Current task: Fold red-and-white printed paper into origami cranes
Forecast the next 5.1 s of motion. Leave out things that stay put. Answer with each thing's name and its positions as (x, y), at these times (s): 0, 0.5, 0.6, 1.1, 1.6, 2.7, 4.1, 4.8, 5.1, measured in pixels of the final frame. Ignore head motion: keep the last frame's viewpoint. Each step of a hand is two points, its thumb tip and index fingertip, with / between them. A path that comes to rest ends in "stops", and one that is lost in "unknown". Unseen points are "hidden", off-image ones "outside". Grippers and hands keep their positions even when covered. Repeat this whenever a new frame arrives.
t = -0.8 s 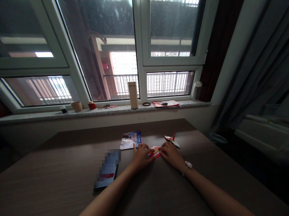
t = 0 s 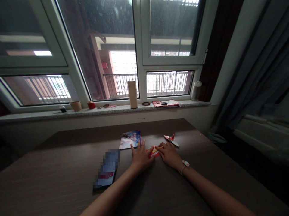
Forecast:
left hand: (155, 155)/(154, 146) (153, 155)/(152, 146) (153, 155)/(151, 147) (154, 155)/(150, 149) (156, 156)/(148, 152) (154, 158)/(155, 152) (154, 158)/(156, 155) stops
right hand: (160, 152)/(155, 148) (160, 152)/(155, 147) (160, 152)/(155, 147) (160, 151)/(155, 147) (160, 152)/(155, 147) (161, 151)/(156, 147) (161, 151)/(159, 152) (162, 149)/(158, 147) (160, 151)/(156, 147)

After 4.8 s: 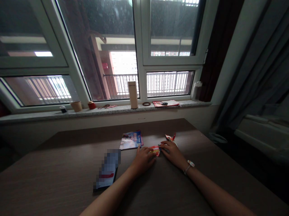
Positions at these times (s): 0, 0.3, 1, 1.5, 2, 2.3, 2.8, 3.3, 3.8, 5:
left hand: (155, 159)/(158, 155) (154, 159)/(158, 155) (155, 158)/(157, 153) (155, 157)/(156, 153) (156, 158)/(157, 152) (157, 157)/(157, 152) (157, 156)/(158, 149) stops

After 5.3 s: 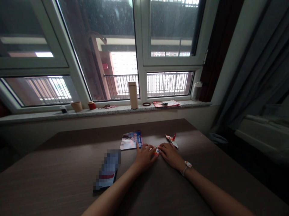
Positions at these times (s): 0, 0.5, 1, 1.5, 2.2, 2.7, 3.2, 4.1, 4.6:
right hand: (160, 151)/(157, 148) (160, 150)/(157, 149) (161, 150)/(157, 148) (163, 151)/(160, 149) (162, 154)/(158, 154) (162, 156)/(158, 156) stops

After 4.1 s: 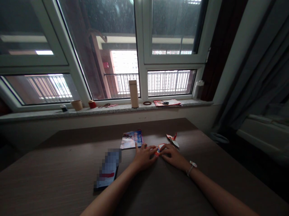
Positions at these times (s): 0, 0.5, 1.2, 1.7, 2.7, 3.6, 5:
right hand: (163, 156)/(159, 156) (162, 156)/(159, 156) (163, 152)/(161, 150) (163, 154)/(160, 153) (166, 148)/(165, 147) (165, 145)/(165, 147) (159, 155)/(164, 147)

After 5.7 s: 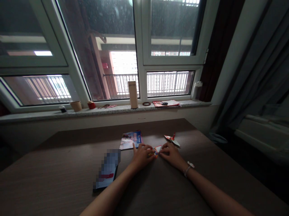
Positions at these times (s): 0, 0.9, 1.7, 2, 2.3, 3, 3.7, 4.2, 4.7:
right hand: (160, 153)/(160, 154) (164, 146)/(162, 146) (163, 146)/(164, 147) (161, 150)/(164, 148) (159, 154)/(163, 147) (160, 153)/(162, 146) (162, 151)/(161, 151) (164, 146)/(163, 146) (163, 149)/(161, 144)

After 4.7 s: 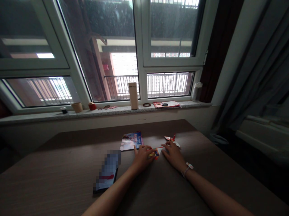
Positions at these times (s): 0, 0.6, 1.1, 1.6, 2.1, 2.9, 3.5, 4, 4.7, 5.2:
red-and-white printed origami paper: (157, 153) (157, 156) (158, 145) (158, 148) (157, 149) (158, 149) (158, 149) (158, 151) stops
right hand: (164, 150)/(161, 145) (161, 152)/(160, 153) (163, 147)/(164, 149) (160, 152)/(159, 153) (160, 151)/(158, 149) (159, 150)/(158, 146) (160, 151)/(159, 145) (163, 150)/(160, 141) (164, 152)/(157, 150) (164, 155)/(156, 154)

